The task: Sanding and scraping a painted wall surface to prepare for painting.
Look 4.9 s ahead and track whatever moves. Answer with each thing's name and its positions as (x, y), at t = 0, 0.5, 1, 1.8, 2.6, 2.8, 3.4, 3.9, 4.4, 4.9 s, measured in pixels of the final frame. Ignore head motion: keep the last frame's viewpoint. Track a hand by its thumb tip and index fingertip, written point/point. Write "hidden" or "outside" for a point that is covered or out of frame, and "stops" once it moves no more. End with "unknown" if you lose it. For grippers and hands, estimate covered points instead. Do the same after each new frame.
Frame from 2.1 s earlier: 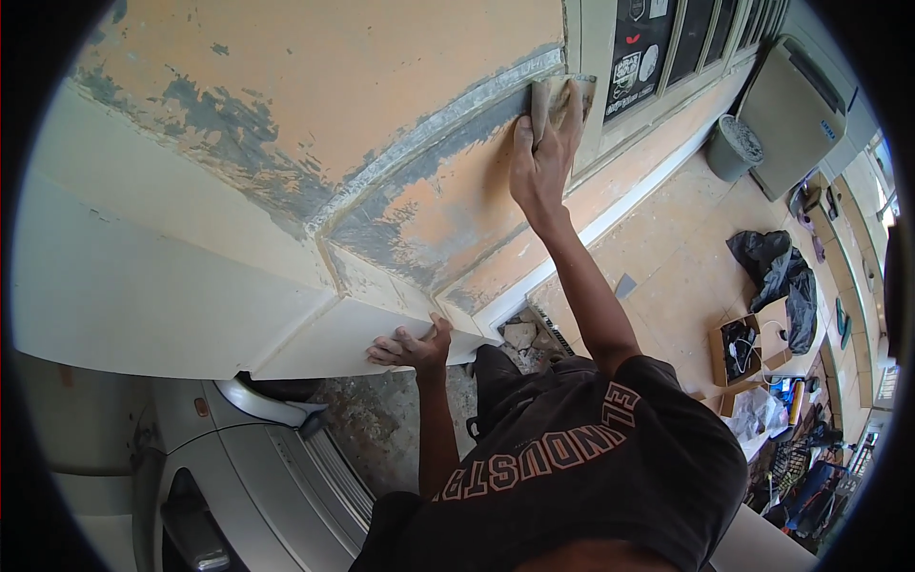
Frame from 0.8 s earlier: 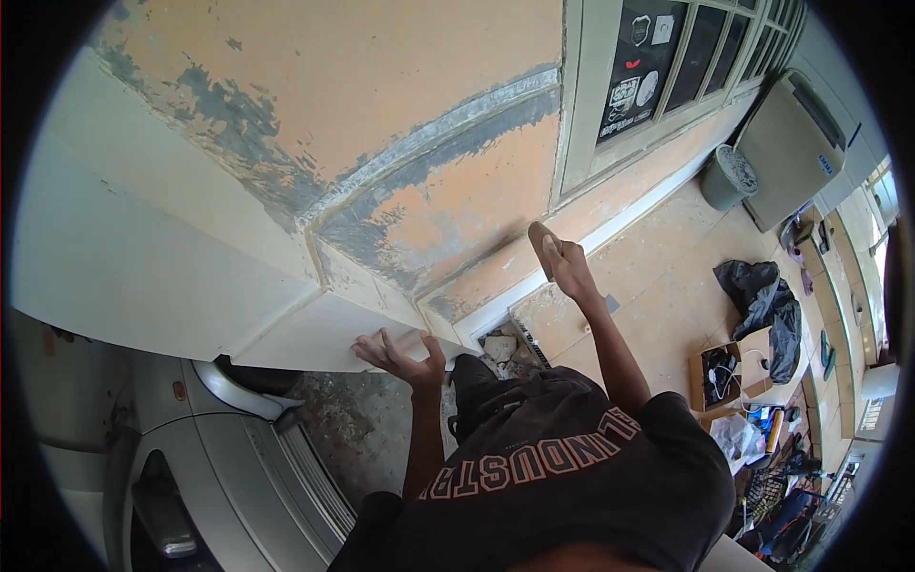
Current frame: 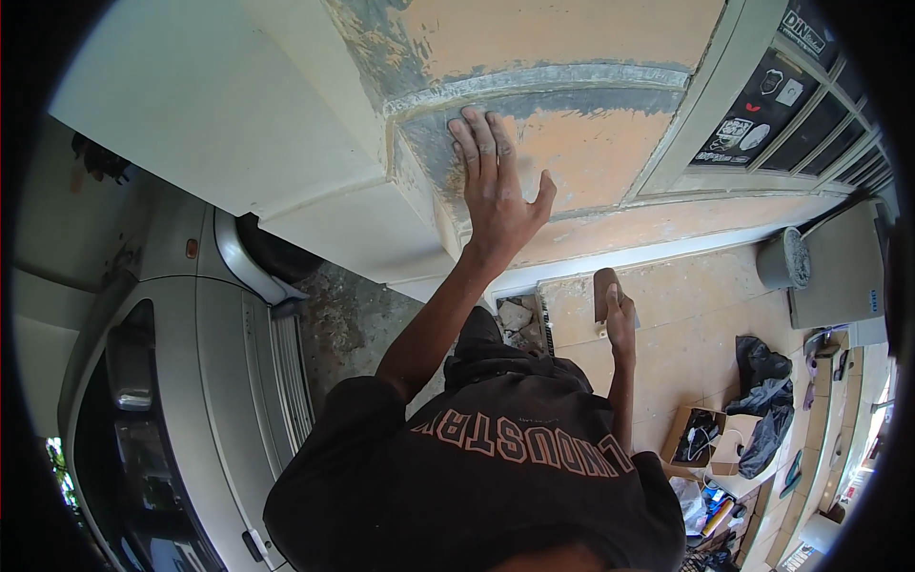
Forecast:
folded brown sandpaper sheet: (605, 292) (596, 247) (496, 143) (641, 142) (651, 133) (545, 131) (582, 253) (602, 230) (590, 220) (590, 222)
left hand: (542, 171)/(501, 117) (473, 225)/(466, 221) (431, 195)/(393, 173) (434, 204)/(405, 186) (433, 202)/(399, 186) (431, 201)/(397, 187) (423, 199)/(385, 180) stops
right hand: (612, 285)/(605, 309) (588, 263)/(589, 240) (468, 180)/(464, 133) (618, 144)/(665, 119) (627, 130)/(677, 117) (499, 154)/(523, 111) (586, 253)/(585, 241) (613, 227)/(603, 224) (605, 216)/(594, 213) (601, 213)/(595, 209)

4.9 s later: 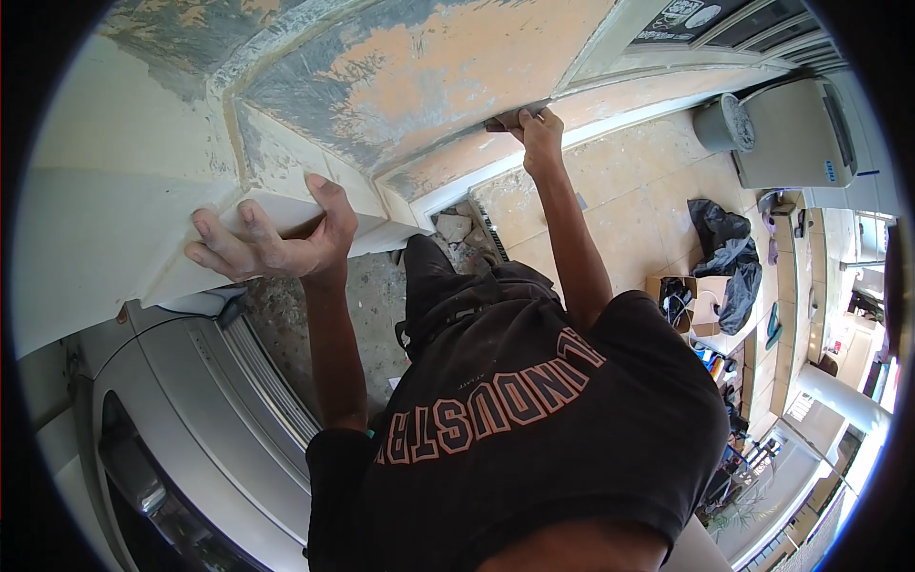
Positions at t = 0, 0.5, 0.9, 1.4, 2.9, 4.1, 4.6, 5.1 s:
folded brown sandpaper sheet: (512, 120) (474, 134) (400, 169) (533, 111) (555, 34) outside (315, 17) outside
right hand: (523, 109)/(515, 105) (482, 123)/(474, 124) (398, 169)/(404, 161) (538, 111)/(533, 106) (523, 50)/(608, 19) (377, 3)/outside (304, 85)/(277, 33) (340, 71)/(324, 17)

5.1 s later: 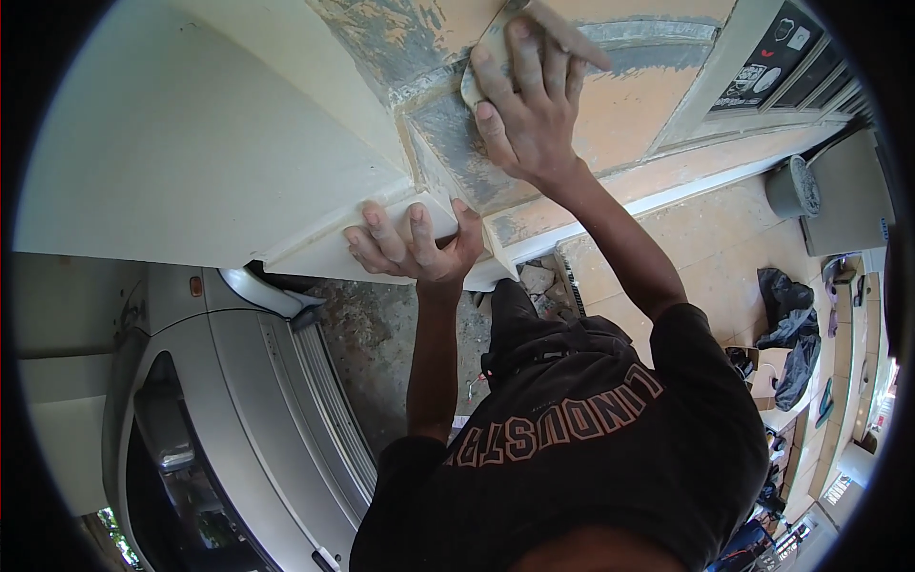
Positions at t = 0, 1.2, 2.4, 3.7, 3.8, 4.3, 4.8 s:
folded brown sandpaper sheet: (523, 50) (637, 157) (509, 200) (720, 68) (680, 112) (560, 60) (506, 88)
left hand: (453, 201)/(414, 198) (448, 200)/(407, 196) (449, 197)/(410, 195) (443, 202)/(398, 203) stops
right hand: (483, 114)/(475, 65) (605, 164)/(631, 147) (499, 225)/(493, 207) (678, 91)/(702, 67) (650, 128)/(674, 108) (525, 123)/(532, 76) (501, 147)/(492, 105)

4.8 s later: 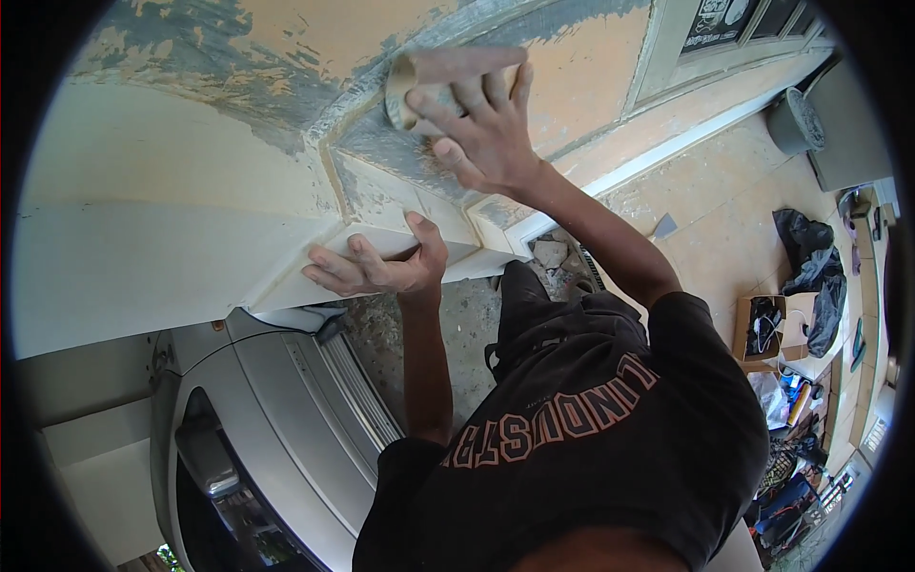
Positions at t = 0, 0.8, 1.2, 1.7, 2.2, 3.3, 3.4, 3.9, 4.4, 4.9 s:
folded brown sandpaper sheet: (443, 82) (521, 68) (542, 150) (501, 184) (600, 116) (493, 219) (490, 219) (479, 230) (521, 242) (512, 224)
right hand: (452, 143)/(433, 103) (498, 131)/(478, 100) (532, 174)/(522, 155) (497, 209)/(488, 185) (571, 138)/(600, 108) (486, 225)/(501, 246) (481, 227)/(497, 243) (485, 223)/(476, 223) (519, 231)/(514, 235) (507, 212)/(506, 209)

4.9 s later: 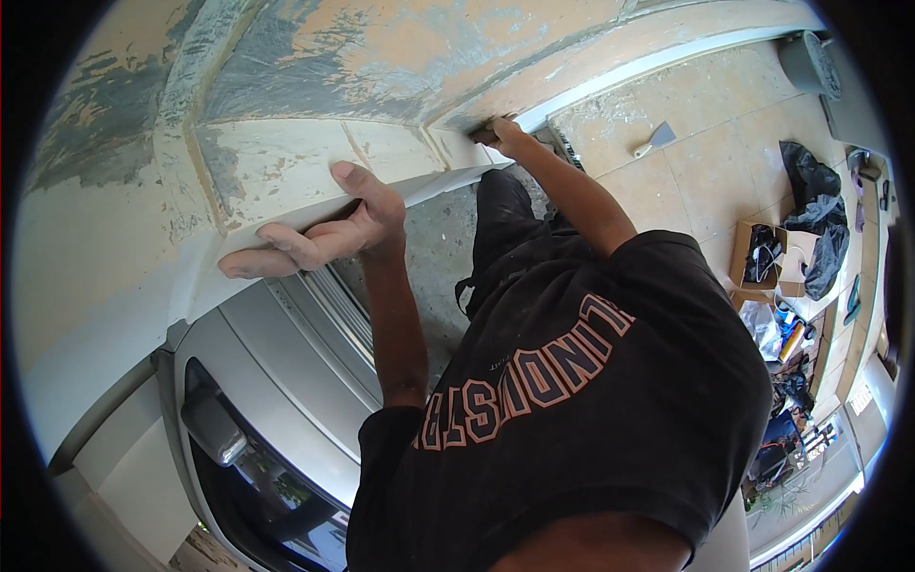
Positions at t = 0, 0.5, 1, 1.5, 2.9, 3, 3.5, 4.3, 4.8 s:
folded brown sandpaper sheet: (488, 132) (487, 126) (480, 130) (483, 126) (482, 118) (462, 124) (463, 119) (488, 109) (542, 75)
left hand: (342, 166)/(254, 222) (341, 173)/(256, 229) (348, 171)/(261, 222) (340, 165)/(266, 212) (343, 156)/(268, 200) (337, 171)/(263, 219) (337, 174)/(263, 223) (340, 156)/(270, 200) (351, 168)/(297, 207)
right hand: (480, 120)/(480, 116) (471, 118)/(468, 110) (485, 125)/(475, 115) (474, 118)/(466, 108) (471, 116)/(470, 113) (457, 124)/(455, 116) (447, 126)/(443, 112) (472, 116)/(463, 100) (541, 91)/(533, 72)

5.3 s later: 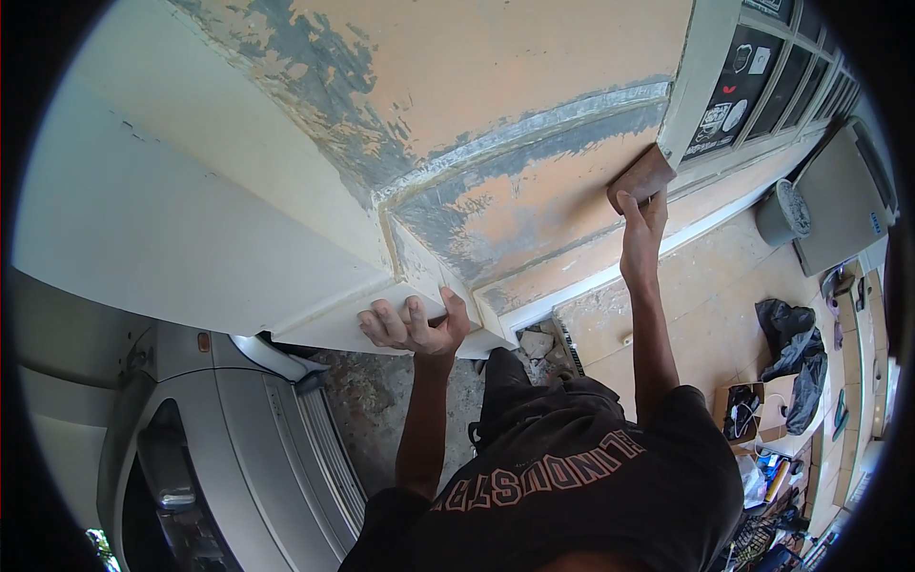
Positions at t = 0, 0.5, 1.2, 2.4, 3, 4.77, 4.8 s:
folded brown sandpaper sheet: (640, 179) (638, 183) (637, 187) (652, 171) (653, 177) (733, 92) (736, 91)
right hand: (626, 193)/(639, 164) (618, 199)/(630, 177) (617, 204)/(629, 181) (644, 172)/(652, 157) (632, 175)/(658, 161) (707, 85)/(719, 69) (713, 81)/(725, 67)

